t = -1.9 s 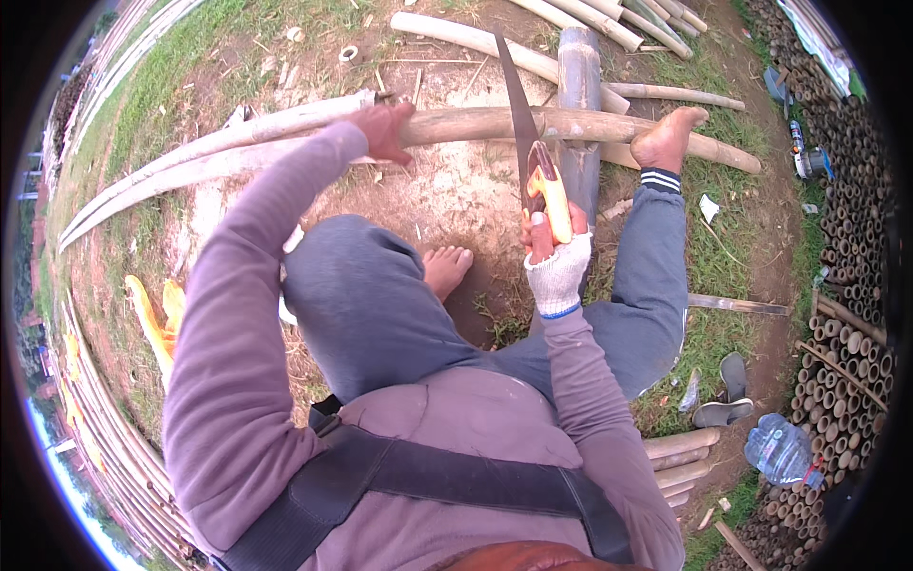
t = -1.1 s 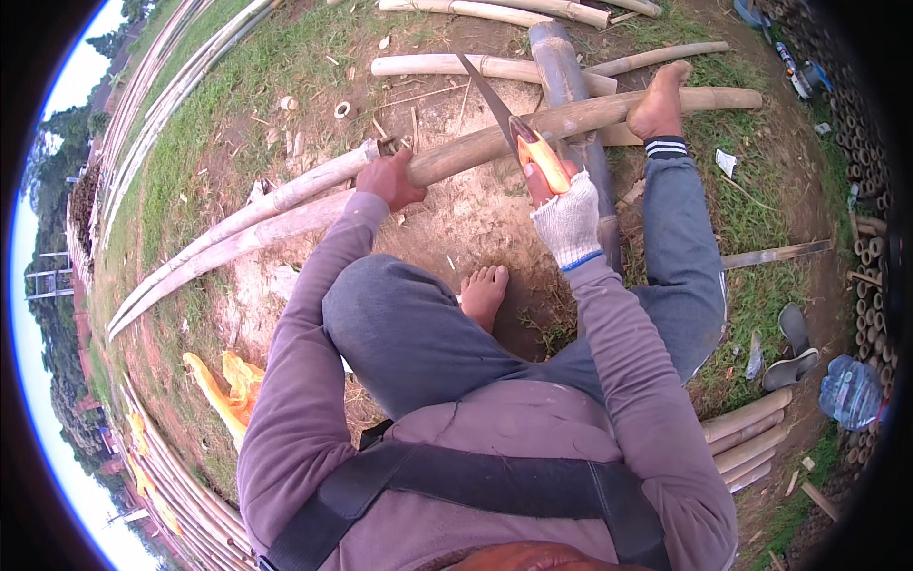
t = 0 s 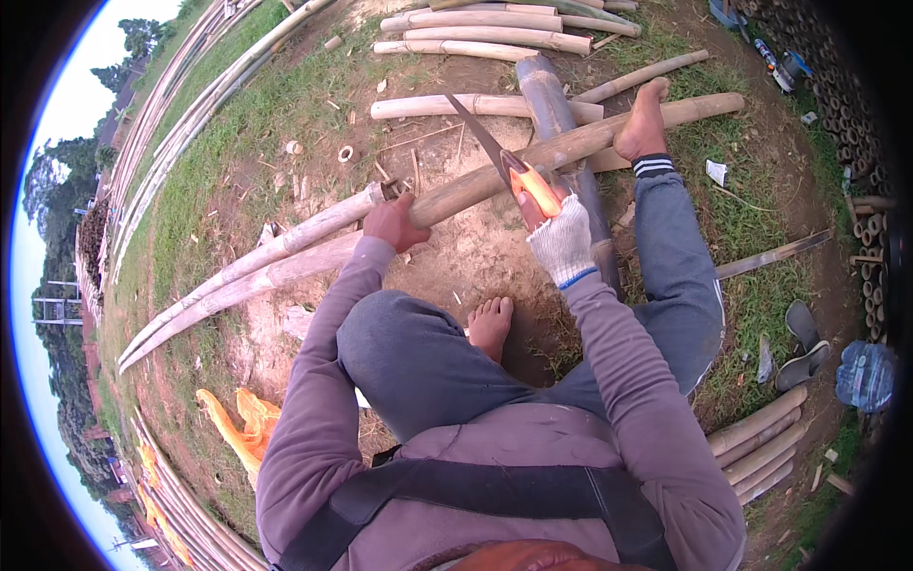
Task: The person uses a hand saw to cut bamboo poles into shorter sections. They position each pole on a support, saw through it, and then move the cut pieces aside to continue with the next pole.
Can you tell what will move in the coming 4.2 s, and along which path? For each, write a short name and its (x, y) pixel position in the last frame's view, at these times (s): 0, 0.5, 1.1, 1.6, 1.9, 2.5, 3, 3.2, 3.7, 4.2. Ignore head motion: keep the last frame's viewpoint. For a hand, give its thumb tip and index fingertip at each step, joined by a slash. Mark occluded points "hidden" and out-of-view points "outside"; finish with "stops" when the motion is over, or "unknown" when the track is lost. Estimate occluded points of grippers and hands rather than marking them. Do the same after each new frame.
hand saw with orange handle: (508, 164) (520, 186) (513, 173) (535, 223) (520, 188) (544, 241) (523, 192) (576, 292) (508, 172) (580, 274)
thick tan bamboo pole section: (568, 147) (566, 148) (567, 146) (563, 150) (563, 149) (558, 149) (563, 148) (555, 152) (563, 147) (545, 156)
right hand: (522, 202)/(540, 212) (541, 232)/(555, 232) (522, 206)/(540, 206) (553, 275)/(568, 276) (536, 246)/(552, 244) (566, 297)/(575, 297) (537, 238)/(555, 240) (596, 354)/(603, 350) (529, 210)/(536, 201) (621, 335)/(622, 329)

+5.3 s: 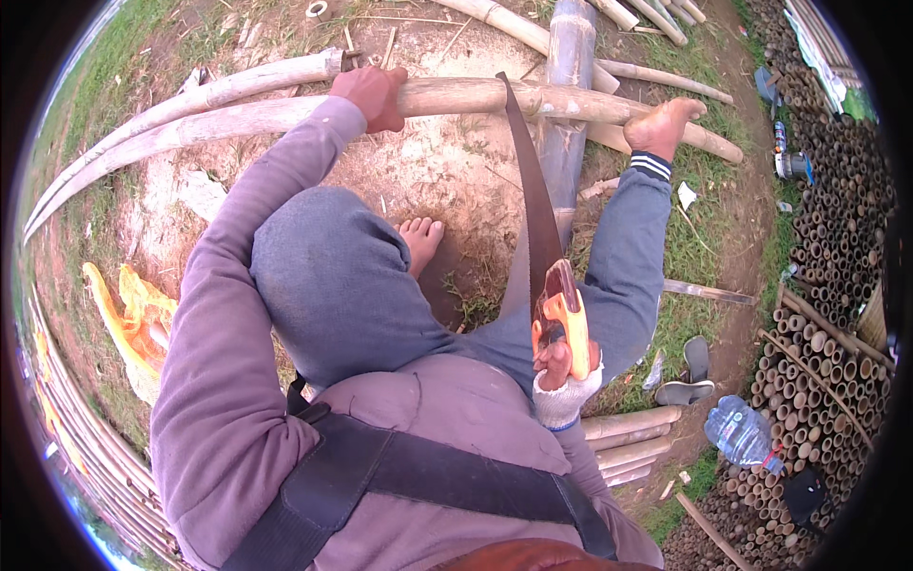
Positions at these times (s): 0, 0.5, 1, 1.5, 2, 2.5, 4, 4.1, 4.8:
hand saw with orange handle: (546, 250) (541, 234) (554, 166) (525, 112) (534, 110) (529, 109) (543, 242) (543, 171) (532, 99)
thick tan bamboo pole section: (564, 101) (568, 102) (599, 119) (578, 103) (584, 107) (578, 105) (560, 106) (580, 112) (598, 116)
left hand: (388, 117)/(390, 92) (391, 113)/(392, 88) (415, 105)/(419, 82) (397, 114)/(396, 91) (401, 107)/(403, 84) (400, 116)/(399, 92) (387, 112)/(387, 90) (406, 112)/(406, 89) (404, 117)/(398, 85)
right hand: (556, 345)/(556, 339) (553, 318)/(555, 312) (558, 231)/(563, 227) (541, 162)/(545, 161) (550, 140)/(549, 154) (541, 141)/(545, 142) (558, 305)/(561, 296) (556, 227)/(560, 225) (531, 124)/(543, 143)

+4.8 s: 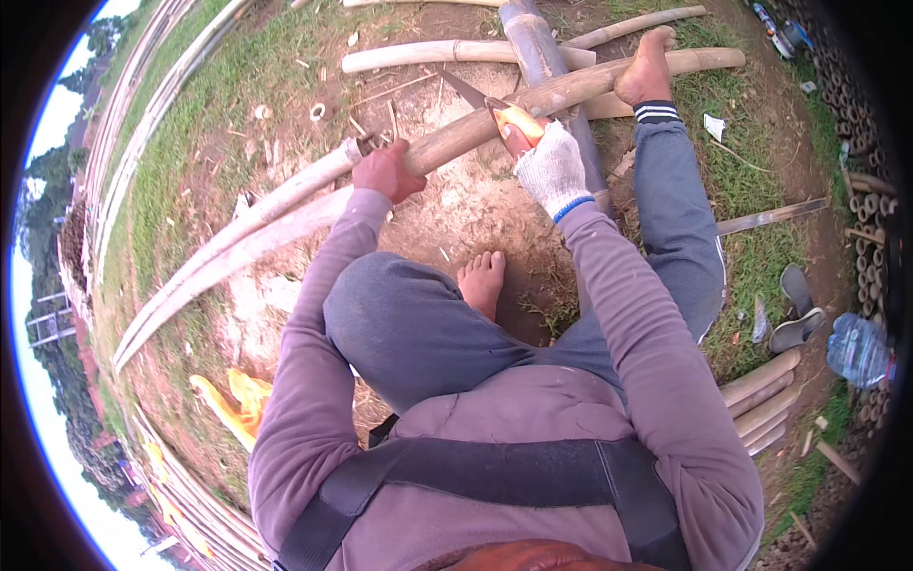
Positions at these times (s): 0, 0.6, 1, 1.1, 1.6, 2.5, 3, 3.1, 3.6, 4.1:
hand saw with orange handle: (499, 111) (506, 106) (532, 166) (513, 111) (514, 128) (489, 224) (522, 267) (522, 273) (670, 322) (705, 318)
thick tan bamboo pole section: (559, 93) (560, 87) (548, 92) (556, 88) (559, 90) (604, 71) stops
short bamboo tube: hidden hidden hidden hidden (444, 148) (381, 256) (298, 446) (285, 461) (296, 466) hidden
left hand: (418, 177)/(401, 154) (419, 183)/(401, 154) (420, 184)/(399, 152) (422, 184)/(400, 152) (426, 190)/(403, 160) (408, 274)/(389, 269) (315, 426)/(319, 442) (292, 434)/(294, 451) (377, 283)/(375, 271) (470, 139)/(456, 104)
right hand: (509, 133)/(532, 142) (511, 150)/(530, 157) (544, 218)/(559, 217) (520, 164)/(539, 170) (521, 179)/(540, 183) (536, 250)/(536, 222) (547, 235)/(539, 210) (549, 232)/(543, 211) (685, 263)/(701, 263) (664, 351)/(667, 352)

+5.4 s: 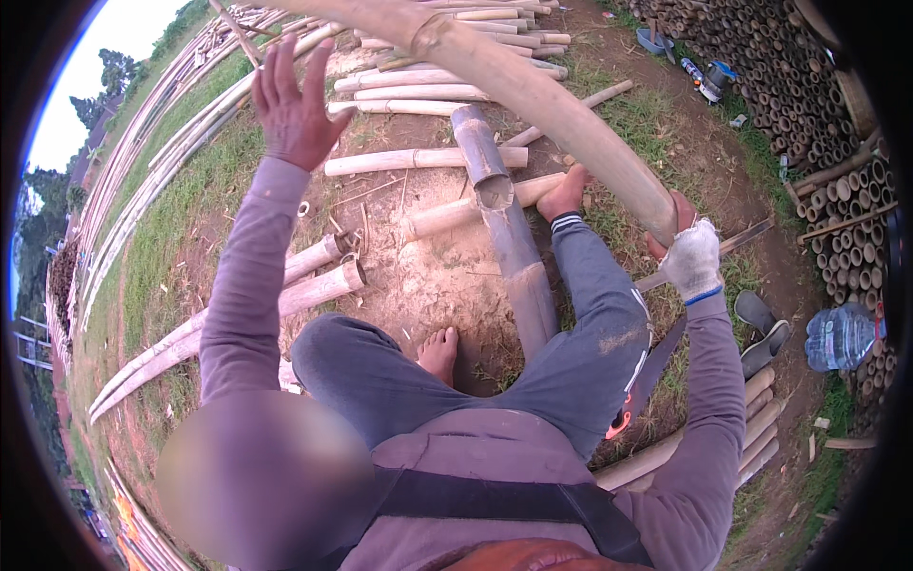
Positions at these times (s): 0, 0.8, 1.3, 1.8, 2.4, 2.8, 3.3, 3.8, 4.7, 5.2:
hand saw with orange handle: (649, 374) (649, 374) (649, 374) (649, 374) (649, 374) (649, 374) (653, 368) (652, 369) (676, 365) (601, 339)
thick tan bamboo pole section: (521, 89) (525, 168) (552, 176) (533, 171) (494, 202) stops
flat bamboo measuring strip: (725, 246) (725, 246) (725, 246) (719, 254) (618, 184) (578, 154) (587, 150) (584, 151) (455, 195) (449, 196)
left hand: (357, 112)/(333, 48) (458, 219)/(441, 186) (487, 208)/(477, 174) (461, 208)/(454, 178) (557, 253)/(557, 232) (509, 210)/(505, 185) (515, 190)/(514, 167) (513, 189)/(511, 168) (472, 180)/(459, 172) (468, 185)/(452, 170)
right hand: (651, 236)/(670, 188) (646, 308)/(649, 297) (595, 190)/(619, 176) (643, 297)/(649, 295) (518, 309)/(526, 300) (633, 337)/(651, 323) (620, 401)/(628, 400) (620, 401)/(623, 400) (656, 406)/(666, 396) (637, 410)/(643, 385)

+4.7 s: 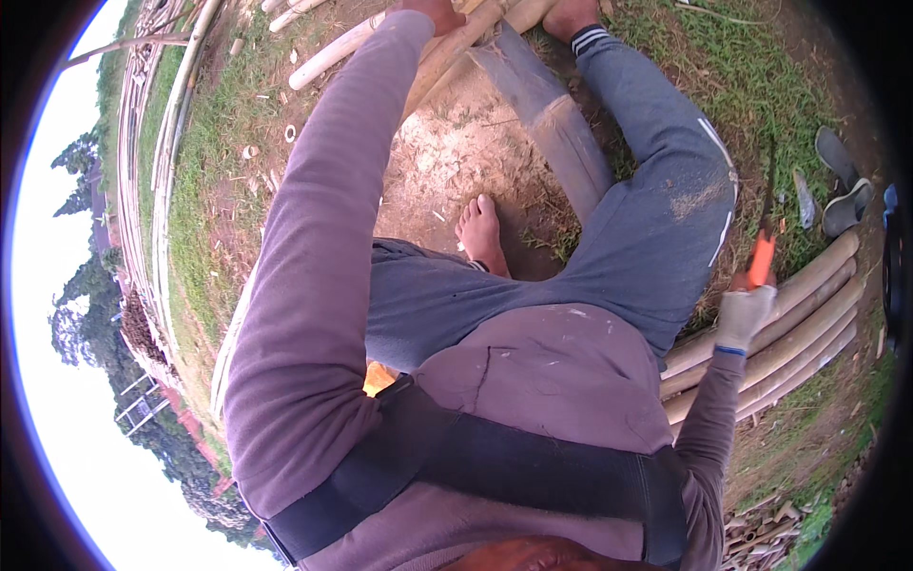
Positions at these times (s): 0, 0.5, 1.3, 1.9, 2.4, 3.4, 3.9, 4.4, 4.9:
hand saw with orange handle: (765, 236) (672, 221) (562, 167) (558, 158) (554, 155) (814, 312) (816, 270) (868, 335) (845, 263)
flat bamboo measuring strip: (435, 43) (432, 45) (431, 46) (432, 48) (433, 49) (720, 31) (695, 47) stops
left hand: (460, 18)/(440, 14) (458, 25)/(434, 15) (461, 25)/(434, 11) (460, 26)/(434, 12) (462, 24)/(438, 11) (696, 46)/(693, 43) (653, 237)/(677, 169) (692, 330)/(750, 314) (655, 192)/(671, 148)
right hand: (741, 280)/(752, 268) (719, 329)/(730, 284) (609, 248)/(616, 226) (601, 231)/(605, 218) (592, 220)/(601, 223) (793, 419)/(790, 402) (806, 347)/(805, 331) (845, 390)/(844, 379) (837, 333)/(841, 318)

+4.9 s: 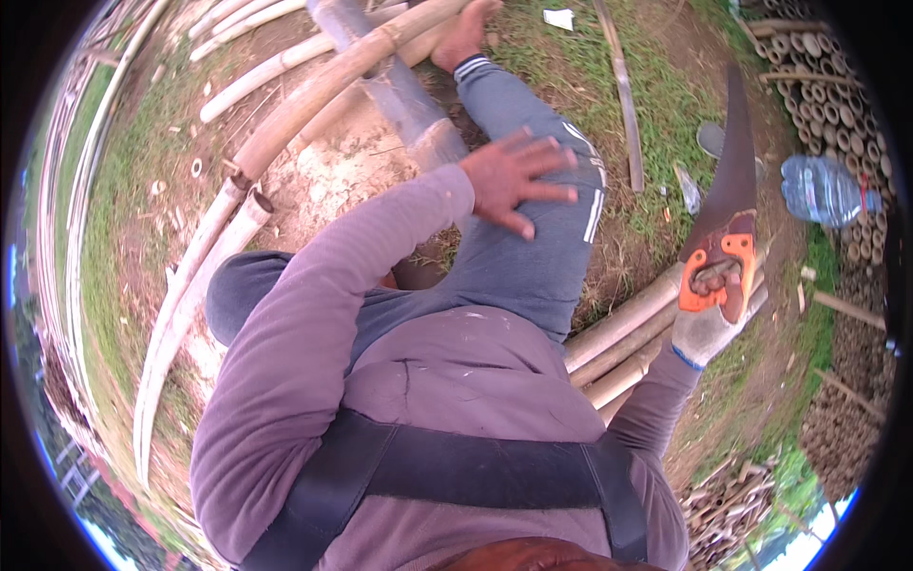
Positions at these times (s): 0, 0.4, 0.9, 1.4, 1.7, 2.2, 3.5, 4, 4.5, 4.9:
hand saw with orange handle: (728, 214) (668, 164) (454, 139) (370, 125) (367, 129) (364, 132) (365, 140) (369, 138) (366, 131) (375, 130)
thick tan bamboo pole section: (340, 74) (347, 62) (310, 87) (321, 71) (332, 63) (325, 68) (328, 66) (332, 64) stops
left hand: (530, 195)/(542, 154) (326, 110)/(301, 74) (300, 123)/(295, 100) (307, 130)/(294, 104) (306, 131)/(291, 107) (301, 129)/(291, 111) (311, 87)/(288, 103) stops
right hand: (737, 280)/(739, 267) (688, 254)/(684, 244) (517, 238)/(528, 217) (413, 168)/(421, 146) (407, 171)/(415, 141) (407, 179)/(413, 146) (406, 188)/(415, 151) (411, 179)/(415, 152) (405, 169)/(409, 142) (412, 172)/(416, 145)

